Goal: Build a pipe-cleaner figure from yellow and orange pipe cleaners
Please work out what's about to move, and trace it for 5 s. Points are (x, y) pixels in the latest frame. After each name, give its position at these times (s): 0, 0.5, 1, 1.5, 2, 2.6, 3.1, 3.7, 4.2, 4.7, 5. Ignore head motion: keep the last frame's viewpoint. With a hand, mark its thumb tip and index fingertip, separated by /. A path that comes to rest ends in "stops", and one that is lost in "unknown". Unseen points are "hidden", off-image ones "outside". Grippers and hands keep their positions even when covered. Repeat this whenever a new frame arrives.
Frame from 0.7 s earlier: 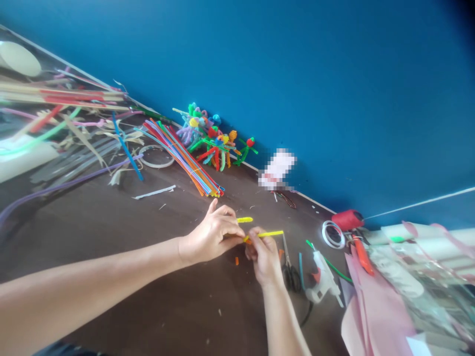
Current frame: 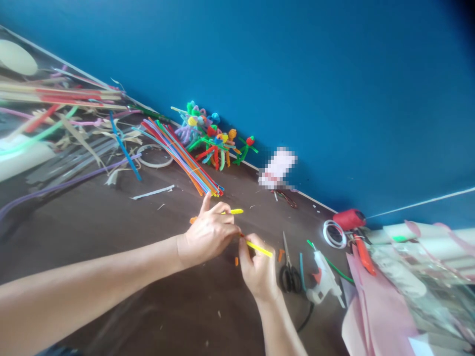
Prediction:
left hand: (238, 232)/(239, 237) (243, 236)/(245, 237) (238, 225)/(245, 225) (239, 225)/(244, 226) (237, 227)/(241, 231) (236, 224)/(244, 225) (241, 236)/(243, 241) (237, 224)/(245, 225) (238, 234)/(242, 241) (241, 232)/(246, 235) (237, 226)/(244, 228)
right hand: (243, 242)/(239, 249) (254, 231)/(252, 235) (243, 233)/(241, 239) (243, 236)/(242, 233) (243, 240)/(238, 244) (242, 234)/(238, 243) (251, 234)/(249, 248) (243, 234)/(236, 244) (248, 237)/(247, 255) (249, 231)/(242, 245) (243, 233)/(236, 246)

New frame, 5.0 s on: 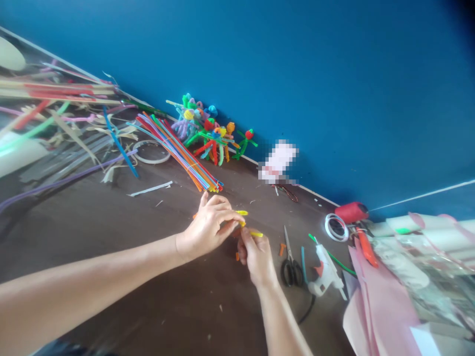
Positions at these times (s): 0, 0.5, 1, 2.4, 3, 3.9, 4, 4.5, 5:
yellow pipe-cleaner figure with orange head: (238, 219) (235, 216) (235, 219) (236, 217) (242, 227) (240, 223) (240, 224) (241, 218) (235, 213)
left hand: (236, 221)/(244, 223) (237, 225)/(243, 231) (238, 225)/(239, 228) (236, 223)/(241, 226) (244, 236)/(244, 238) (234, 227)/(243, 224) (236, 228)/(241, 228) (242, 225)/(244, 227) (238, 226)/(235, 230)
right hand: (243, 228)/(236, 242) (245, 233)/(240, 249) (244, 236)/(239, 248) (239, 236)/(234, 247) (249, 228)/(248, 241) (253, 224)/(250, 238) (254, 225)/(250, 237) (248, 228)/(245, 243) (242, 239)/(238, 247)

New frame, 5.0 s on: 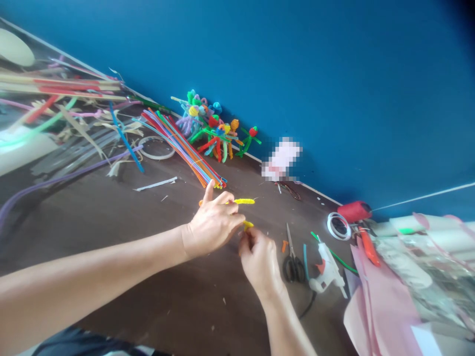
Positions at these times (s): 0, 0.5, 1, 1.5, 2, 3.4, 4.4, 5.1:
yellow pipe-cleaner figure with orange head: (239, 209) (243, 214) (246, 218) (242, 212) (242, 211) (242, 218) (242, 216) (245, 221)
left hand: (242, 221)/(239, 225) (243, 228)/(243, 234) (249, 229)/(252, 227) (246, 220)/(249, 219) (245, 220)/(250, 218) (244, 225)/(245, 226) (242, 226)/(242, 228) (243, 234)/(238, 239)
right hand: (245, 235)/(242, 243) (254, 232)/(253, 242) (254, 225)/(255, 232) (242, 228)/(239, 231) (242, 227)/(239, 229) (249, 230)/(247, 225) (248, 226)/(248, 232) (249, 240)/(254, 241)

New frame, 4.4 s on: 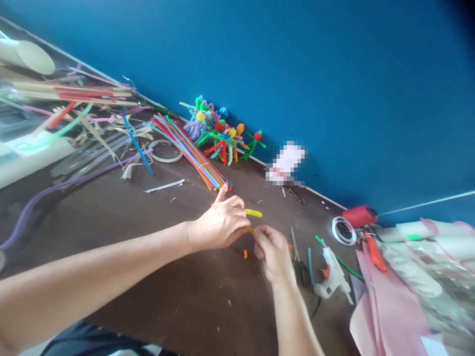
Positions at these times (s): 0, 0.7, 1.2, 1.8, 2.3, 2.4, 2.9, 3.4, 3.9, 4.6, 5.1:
yellow pipe-cleaner figure with orange head: (248, 219) (251, 224) (246, 217) (246, 219) (247, 218) (247, 217) (244, 203) (238, 202) (238, 203) (236, 213) (236, 214)
left hand: (248, 228)/(248, 230) (250, 236)/(244, 241) (250, 227)/(245, 226) (242, 226)/(247, 229) (248, 227)/(245, 233) (248, 228)/(244, 233) (248, 214)/(252, 212) (244, 209)/(245, 205) (244, 209)/(248, 205) (250, 221)/(254, 215) (250, 221)/(253, 219)
right hand: (254, 229)/(253, 234) (254, 242)/(260, 244) (259, 233)/(257, 229) (256, 236)/(250, 231) (256, 237)/(252, 237) (255, 238)/(251, 237) (274, 225)/(271, 223) (319, 231)/(313, 229) (283, 240)/(280, 243) (255, 221)/(255, 222) (253, 223)/(254, 224)

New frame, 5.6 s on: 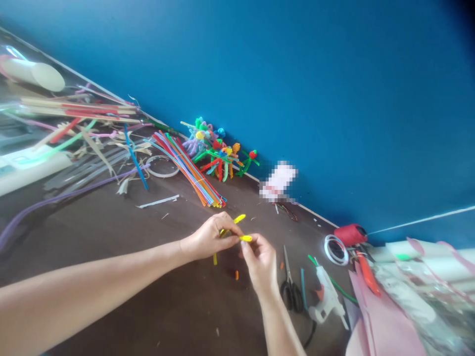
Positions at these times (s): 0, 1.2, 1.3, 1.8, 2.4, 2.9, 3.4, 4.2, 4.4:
left hand: (240, 238)/(244, 238) (236, 234)/(240, 236) (236, 234)/(240, 235) (233, 235)/(235, 240) (236, 237)/(236, 241) (234, 238)/(235, 244) (237, 242)/(238, 248) (238, 237)/(240, 238) (239, 240)/(240, 241)
right hand: (243, 242)/(243, 245) (241, 244)/(238, 244) (242, 243)/(239, 244) (240, 244)/(237, 244) (240, 242)/(240, 239) (244, 240)/(240, 246) (245, 243)/(247, 254) (247, 244)/(246, 240) (245, 244)/(245, 244)

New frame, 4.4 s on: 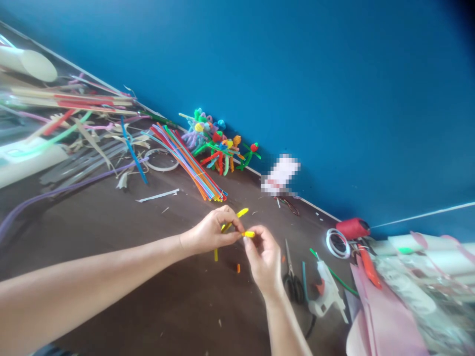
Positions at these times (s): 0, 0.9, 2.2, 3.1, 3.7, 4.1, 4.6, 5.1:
yellow pipe-cleaner figure with orange head: (229, 226) (228, 226) (223, 246) (223, 239) (240, 227) (245, 218) stops
left hand: (241, 234)/(242, 235) (238, 229)/(241, 232) (242, 237)/(238, 238) (237, 217)/(240, 216) (230, 197)/(245, 214) (239, 219)/(240, 217) (233, 211)/(242, 210) (243, 225)/(243, 226)
right hand: (247, 238)/(246, 238) (245, 235)/(244, 235) (244, 239)/(243, 244) (264, 228)/(263, 223) (259, 229)/(255, 228) (255, 231)/(254, 229) (248, 240)/(243, 239) (243, 238)/(236, 241)

